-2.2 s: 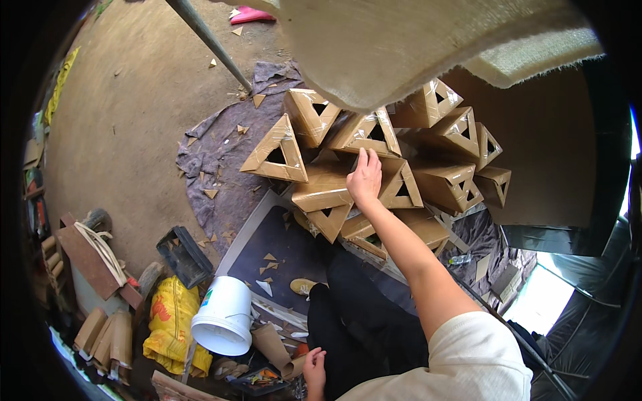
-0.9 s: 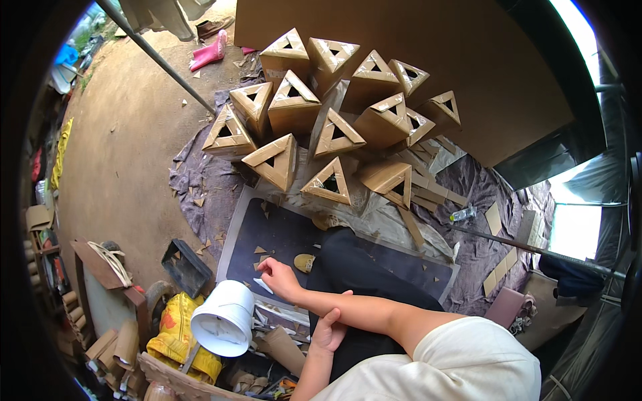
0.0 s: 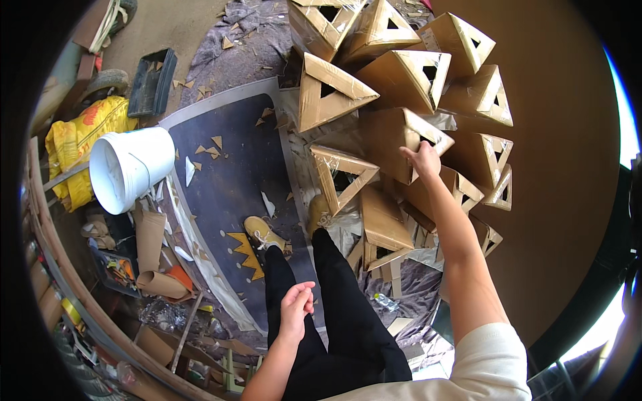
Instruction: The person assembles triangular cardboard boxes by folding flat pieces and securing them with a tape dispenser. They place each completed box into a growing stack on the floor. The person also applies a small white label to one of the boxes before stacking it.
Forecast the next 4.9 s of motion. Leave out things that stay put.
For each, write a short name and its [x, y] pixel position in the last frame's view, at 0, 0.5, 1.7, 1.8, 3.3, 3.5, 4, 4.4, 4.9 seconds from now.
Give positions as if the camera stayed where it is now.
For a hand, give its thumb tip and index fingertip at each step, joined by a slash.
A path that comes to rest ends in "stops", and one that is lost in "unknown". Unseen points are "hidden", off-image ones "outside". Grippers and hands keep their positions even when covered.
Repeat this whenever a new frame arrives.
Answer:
triangular cardboard box: [339, 177] [339, 177] [316, 189] [325, 188] [331, 160] [333, 155] [325, 151] stops
triangular cardboard box: [383, 227] [383, 227] [383, 227] [383, 227] [383, 227] [383, 227] [383, 228] [388, 232] [378, 208]
left hand: [308, 289]/[314, 285] [306, 293]/[311, 290] [286, 306]/[290, 304] [280, 308]/[284, 305] [283, 298]/[287, 295] [281, 296]/[285, 293] [283, 304]/[286, 301] [280, 305]/[284, 302] [273, 304]/[277, 301]
right hand: [402, 152]/[420, 153] [419, 127]/[426, 137] [342, 218]/[342, 214] [346, 222]/[347, 218] [338, 191]/[338, 188] [337, 186]/[337, 176] [356, 254]/[376, 249] [411, 240]/[404, 246] [400, 211]/[389, 216]

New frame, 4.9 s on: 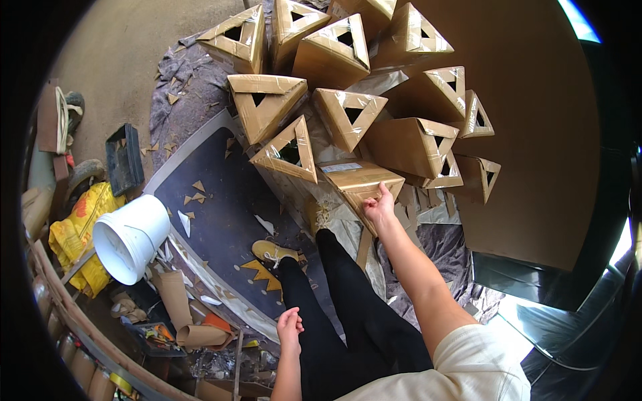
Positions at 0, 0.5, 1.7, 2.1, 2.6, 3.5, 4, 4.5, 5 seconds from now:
triangular cardboard box: [361, 185] [356, 167] stops
triangular cardboard box: [413, 40] [413, 40] [433, 90] [403, 80] [387, 63] [392, 49] stops
triangular cardboard box: [366, 12] [366, 12] [366, 12] [366, 12] [366, 12] [417, 20] [421, 9] [428, 12] [428, 12]
left hand: [294, 312]/[297, 308] [300, 304]/[303, 302] [290, 285]/[293, 284] [297, 287]/[300, 286] [303, 278]/[303, 275] [343, 250]/[310, 231] [346, 248]/[313, 232] [348, 242]/[315, 231] [348, 240]/[315, 228]
right hand: [382, 179]/[375, 189] [403, 152]/[404, 146] [430, 99]/[439, 91] [401, 87]/[412, 81] [383, 71]/[391, 64] [435, 36]/[432, 30] [420, 14]/[420, 9] [370, 14]/[376, 0] [388, 2]/outside

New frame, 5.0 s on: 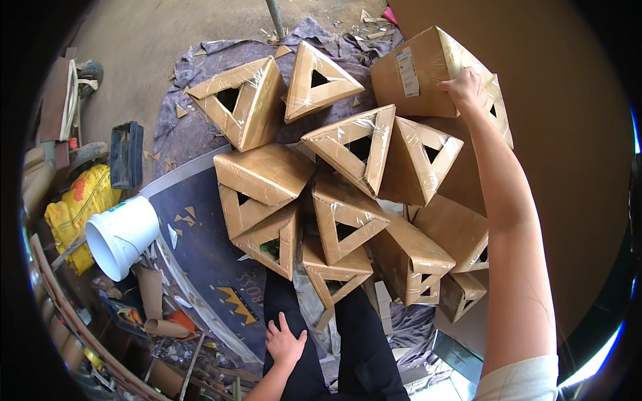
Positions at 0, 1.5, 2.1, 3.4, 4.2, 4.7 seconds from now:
triangular cardboard box: [426, 76] [487, 139] stops
triangular cardboard box: [413, 259] [413, 259] [410, 256] [467, 189] stops
triangular cardboard box: [453, 233] [453, 233] [453, 233] [453, 233] [453, 233] [438, 245]
left hand: [304, 333]/[279, 314] [288, 333]/[267, 314] stops
right hand: [443, 87]/[461, 78] [433, 215]/[453, 199] [417, 267]/[423, 270] [462, 212]/[478, 199] [440, 233]/[464, 222] [428, 266]/[443, 264]

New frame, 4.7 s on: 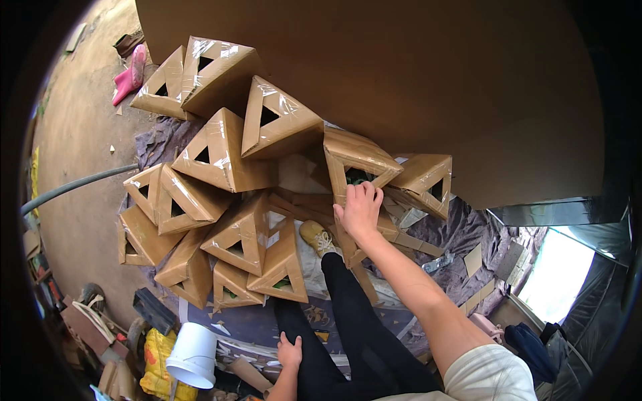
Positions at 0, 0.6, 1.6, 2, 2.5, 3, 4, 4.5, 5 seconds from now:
triangular cardboard box: [356, 165] [363, 166] [336, 168] stops
triangular cardboard box: [359, 239] [359, 239] [359, 239] [351, 223] [310, 199] [300, 195] stops
triangular cardboard box: [423, 182] [423, 182] [423, 182] [423, 182] [423, 182] [424, 185] [401, 140] [400, 182] [400, 182]
left hand: [300, 337]/[281, 332] [299, 339]/[281, 333] [301, 337]/[286, 333] [299, 339]/[283, 334] [297, 340]/[283, 335] [303, 340]/[287, 336] [342, 354]/[336, 349] [326, 385]/[316, 377] outside
right hand: [339, 205]/[351, 189] [343, 196]/[359, 191] [362, 182]/[370, 167] [336, 236]/[352, 230] [295, 215]/[310, 206] [425, 207]/[435, 193] [417, 165]/[421, 148] [357, 370]/[353, 355] outside/[321, 391]

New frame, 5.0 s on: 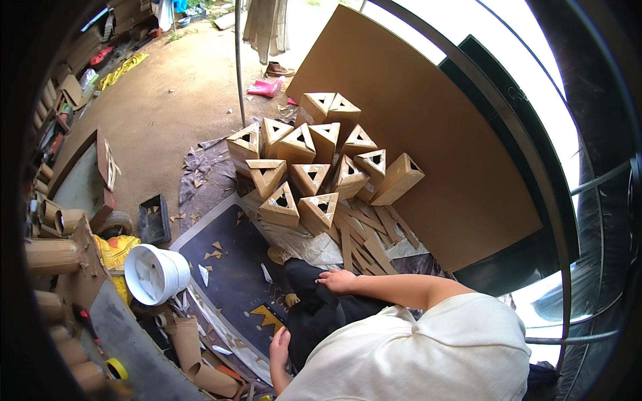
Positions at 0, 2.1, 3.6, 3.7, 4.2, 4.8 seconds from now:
left hand: [287, 332]/[283, 326] outside outside outside outside outside
right hand: [323, 292]/[317, 283] [176, 395]/outside [173, 396]/outside [173, 396]/outside outside outside

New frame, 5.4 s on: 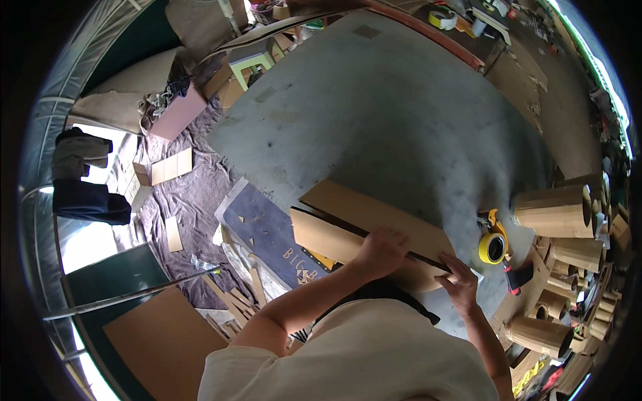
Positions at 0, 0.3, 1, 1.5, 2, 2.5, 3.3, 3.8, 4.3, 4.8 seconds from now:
creased cardboard sheet: [369, 233] [369, 235] [405, 247] [406, 237] [419, 222] [445, 222] [428, 230] [431, 227] [423, 235] [400, 242]
yellow tape dispenser: [492, 240] [492, 240] [492, 240] [486, 239] [468, 271] [460, 264] [442, 292] [442, 294] [449, 301] [437, 287]
left hand: [412, 263]/[405, 242] [416, 266]/[407, 248] [422, 256]/[429, 233] [412, 254]/[422, 228] [428, 269]/[440, 256] [464, 240]/[460, 251] [459, 243]/[453, 246] [441, 258]/[461, 242] [427, 267]/[456, 253] [428, 246]/[449, 241]
right hand: [439, 278]/[444, 256] [437, 281]/[447, 261] [461, 238]/[462, 241] [491, 245]/[496, 237] [448, 303]/[485, 286] [443, 292]/[476, 278] [425, 321]/[453, 298] [424, 321]/[451, 298] [429, 332]/[459, 305] [410, 309]/[441, 294]

